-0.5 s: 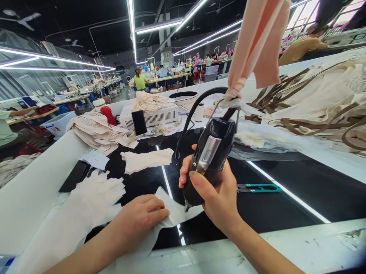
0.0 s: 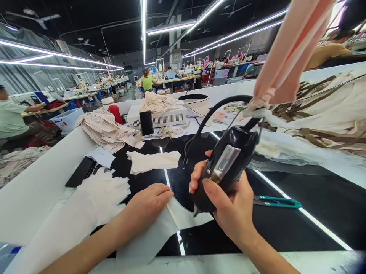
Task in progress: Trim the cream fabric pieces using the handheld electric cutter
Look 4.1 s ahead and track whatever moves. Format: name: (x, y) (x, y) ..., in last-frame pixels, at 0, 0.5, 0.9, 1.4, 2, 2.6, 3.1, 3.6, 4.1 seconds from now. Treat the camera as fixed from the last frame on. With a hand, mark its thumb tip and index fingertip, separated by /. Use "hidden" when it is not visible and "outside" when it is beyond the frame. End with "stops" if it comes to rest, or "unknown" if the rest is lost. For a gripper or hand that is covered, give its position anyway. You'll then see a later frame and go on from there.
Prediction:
black handheld electric cutter: (226, 166) (243, 171) (211, 149) (206, 148) (210, 152) (198, 150) (195, 151) (226, 159) (208, 159)
cream fabric piece: (160, 227) (163, 230) (166, 231) (165, 233) (165, 235) (165, 234) (165, 233) (168, 232) (164, 231)
left hand: (163, 197)/(172, 199) (162, 203)/(171, 206) (163, 205)/(172, 208) (165, 205)/(173, 208) (163, 206)/(174, 208) (162, 204)/(173, 206) (162, 204)/(172, 206) (171, 211)/(178, 213) (169, 214)/(177, 217)
right hand: (198, 172)/(204, 168) (209, 181)/(213, 163) (177, 155)/(188, 143) (172, 155)/(182, 144) (176, 158)/(184, 148) (170, 155)/(180, 152) (168, 156)/(179, 151) (196, 164)/(202, 154) (179, 165)/(191, 158)

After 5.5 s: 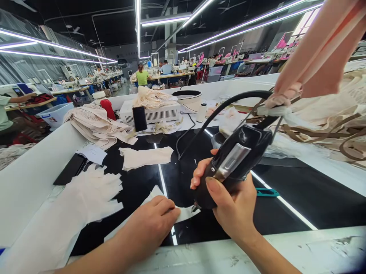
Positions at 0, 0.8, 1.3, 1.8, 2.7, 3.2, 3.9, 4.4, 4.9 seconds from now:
black handheld electric cutter: (232, 164) (206, 158) (216, 151) (231, 141) stops
cream fabric piece: (152, 217) (151, 217) (167, 213) (159, 192) (146, 155) stops
cream fabric piece: hidden hidden hidden hidden hidden (80, 213) (105, 222) (132, 219) (156, 192)
left hand: (170, 215)/(179, 218) (168, 214)/(181, 215) (170, 205)/(173, 210) (157, 158)/(158, 159) (115, 155)/(115, 158) (91, 190)/(85, 195) (115, 193)/(106, 199) (150, 193)/(135, 199) (148, 191)/(144, 198)
right hand: (205, 173)/(210, 164) (181, 165)/(194, 157) (191, 159)/(199, 151) unknown

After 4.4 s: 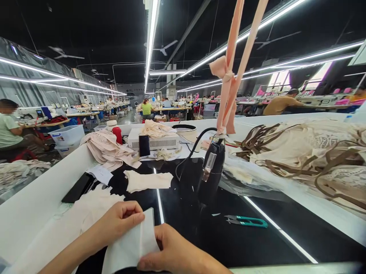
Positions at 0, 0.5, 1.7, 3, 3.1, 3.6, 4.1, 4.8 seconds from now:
black handheld electric cutter: (212, 170) (212, 170) (212, 170) (198, 193) (197, 193) (201, 191) stops
cream fabric piece: (133, 242) (156, 215) (150, 223) stops
left hand: (152, 214)/(136, 222) (150, 212)/(144, 221) (160, 258)/(162, 245) (173, 250)/(166, 261) (173, 254)/(167, 261) (174, 252)/(169, 259) (174, 249)/(169, 256) (169, 250)/(170, 250)

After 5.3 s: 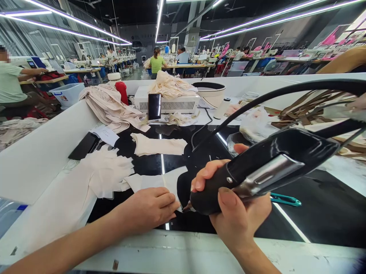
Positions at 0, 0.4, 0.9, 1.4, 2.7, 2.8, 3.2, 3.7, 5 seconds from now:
black handheld electric cutter: (262, 170) (261, 169) (256, 166) (253, 167) (264, 154) (264, 154) (262, 155) (265, 157) (281, 167)
cream fabric piece: (159, 184) (159, 184) (159, 184) (159, 184) (152, 203) (152, 203) (152, 204) (151, 205) (156, 207)
left hand: (179, 211)/(176, 206) (179, 212)/(175, 207) (178, 210)/(178, 205) (178, 212)/(178, 207) (189, 204)/(189, 202) (187, 204)/(188, 203) (186, 203)/(187, 203) (185, 203)/(188, 203) (176, 207)/(184, 210)
right hand: (218, 181)/(231, 152) (219, 178)/(234, 148) (213, 173)/(230, 144) (210, 173)/(227, 146) (234, 157)/(242, 151) (233, 158)/(240, 153) (231, 159)/(239, 152) (231, 160)/(238, 156) (230, 169)/(249, 150)

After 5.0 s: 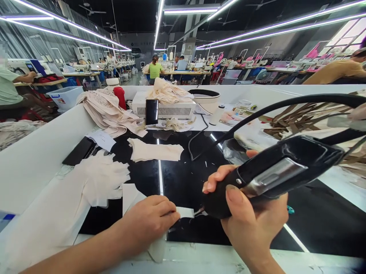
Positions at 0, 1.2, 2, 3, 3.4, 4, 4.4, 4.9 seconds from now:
black handheld electric cutter: (272, 175) (255, 169) (256, 177) (269, 185) (263, 187) (264, 182) (242, 175) (230, 172)
left hand: (172, 215)/(180, 217) (170, 217)/(181, 218) (170, 217)/(179, 217) (156, 213)/(169, 212) (152, 211)/(163, 217) (180, 235)/(175, 215) (183, 241)/(179, 219) (182, 244)/(180, 224)
right hand: (224, 178)/(241, 159) (215, 169)/(228, 160) (217, 183)/(226, 169) (222, 185)/(239, 175) (218, 187)/(239, 174) (215, 182)/(228, 176) (204, 178)/(216, 172) (194, 174)/(209, 167)

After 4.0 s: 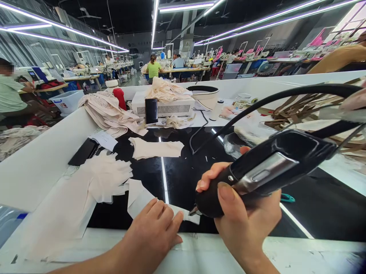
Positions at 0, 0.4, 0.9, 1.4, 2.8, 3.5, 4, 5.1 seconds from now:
black handheld electric cutter: (264, 172) (242, 167) (231, 165) (238, 168) (222, 154) (275, 171) (265, 176) (264, 178)
cream fabric piece: (154, 207) (156, 210) (156, 211) (157, 212) (164, 206) (160, 203) (157, 202) (156, 201)
left hand: (186, 231)/(180, 212) (189, 237)/(184, 215) (187, 239)/(185, 220) (176, 236)/(174, 220) (159, 208)/(164, 207) (156, 209)/(163, 220) (178, 221)/(179, 224) (177, 220)/(183, 218)
right hand: (216, 175)/(229, 169) (205, 172)/(217, 166) (195, 168)/(210, 162) (196, 176)/(215, 162) (192, 155)/(211, 138) (225, 176)/(239, 160) (219, 182)/(230, 175) (220, 184)/(235, 153)

